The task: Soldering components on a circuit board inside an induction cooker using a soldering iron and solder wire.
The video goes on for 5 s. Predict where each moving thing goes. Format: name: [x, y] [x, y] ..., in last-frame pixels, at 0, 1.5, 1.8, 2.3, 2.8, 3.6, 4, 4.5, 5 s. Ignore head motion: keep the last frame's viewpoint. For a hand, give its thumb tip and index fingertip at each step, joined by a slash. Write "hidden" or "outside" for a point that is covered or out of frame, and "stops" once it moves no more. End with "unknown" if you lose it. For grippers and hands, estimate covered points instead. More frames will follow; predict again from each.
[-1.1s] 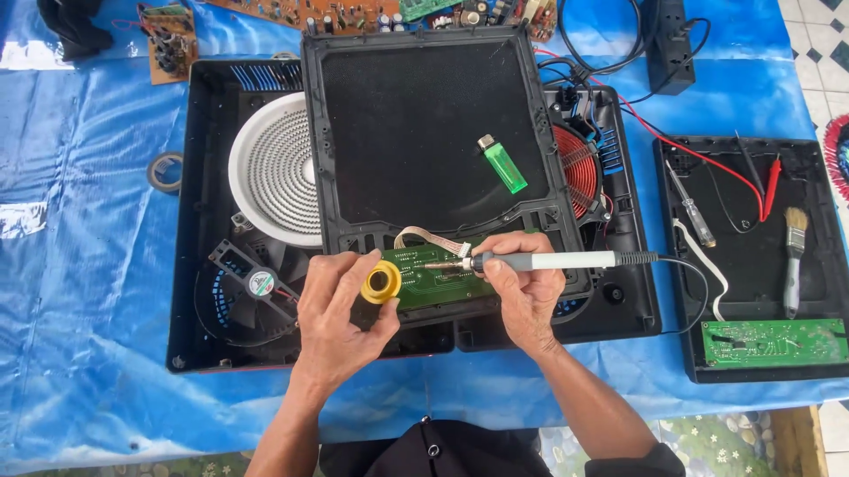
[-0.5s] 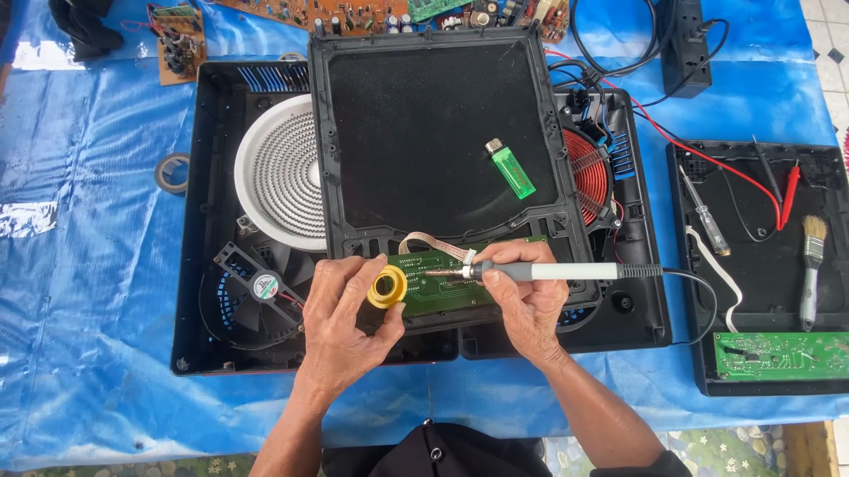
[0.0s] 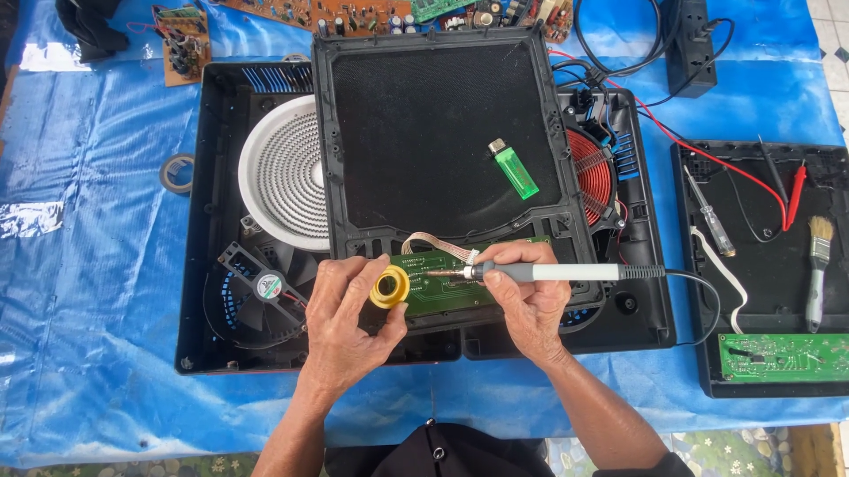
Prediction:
white and grey soldering iron: [548, 272] [543, 273] [549, 273] [550, 273] [548, 272] [545, 274] [540, 275] [533, 275] [528, 277]
yellow solder wire spool: [389, 286] [383, 286] [383, 288] [389, 290] [389, 291] [381, 292] [377, 291] [374, 291] [370, 290]
left hand: [395, 300]/[389, 258] [391, 299]/[384, 258] [392, 301]/[385, 260] [396, 304]/[392, 262] [396, 304]/[392, 262] [391, 306]/[384, 263] [391, 307]/[379, 264] [387, 308]/[374, 264] [383, 308]/[370, 263]
right hand: [488, 265]/[497, 260] [486, 266]/[495, 258] [490, 267]/[498, 262] [492, 266]/[499, 264] [490, 268]/[499, 263] [485, 269]/[495, 263] [480, 272]/[491, 265] [474, 276]/[485, 264] [465, 288]/[480, 267]

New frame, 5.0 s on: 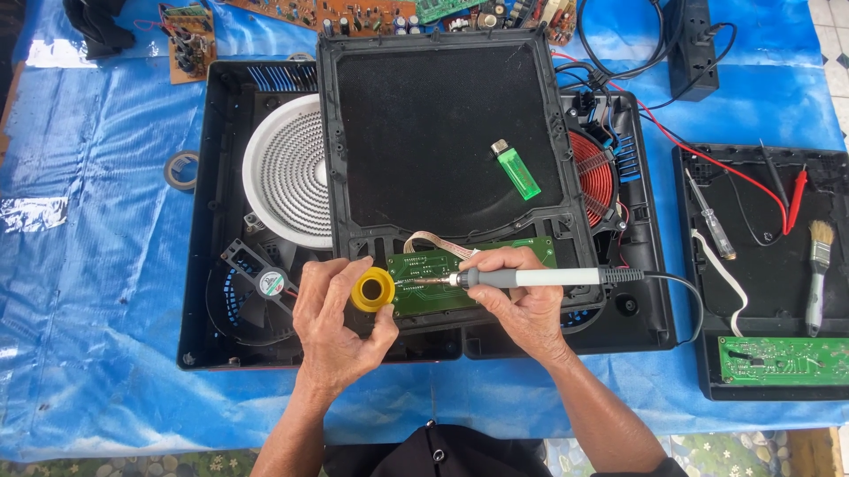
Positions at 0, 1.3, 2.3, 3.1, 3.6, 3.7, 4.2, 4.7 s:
white and grey soldering iron: [529, 277] [535, 277] [542, 270] [547, 274] [546, 276] [546, 277] [697, 301] outside
yellow solder wire spool: [371, 289] [102, 203] [167, 217] [161, 221] [161, 221] [161, 221] [161, 221] hidden
left hand: [385, 306]/[373, 262] [125, 206]/[76, 185] [186, 213]/[149, 215] [354, 282]/[345, 247] [412, 322]/[406, 262] [412, 324]/[405, 255] [453, 284]/[467, 243] [467, 253]/[470, 247]
right hand: [467, 288]/[482, 267] [482, 285]/[489, 267] [488, 276]/[498, 259] [488, 271]/[503, 260] [489, 268]/[503, 261] [489, 269]/[503, 262] [654, 284]/[658, 277] outside

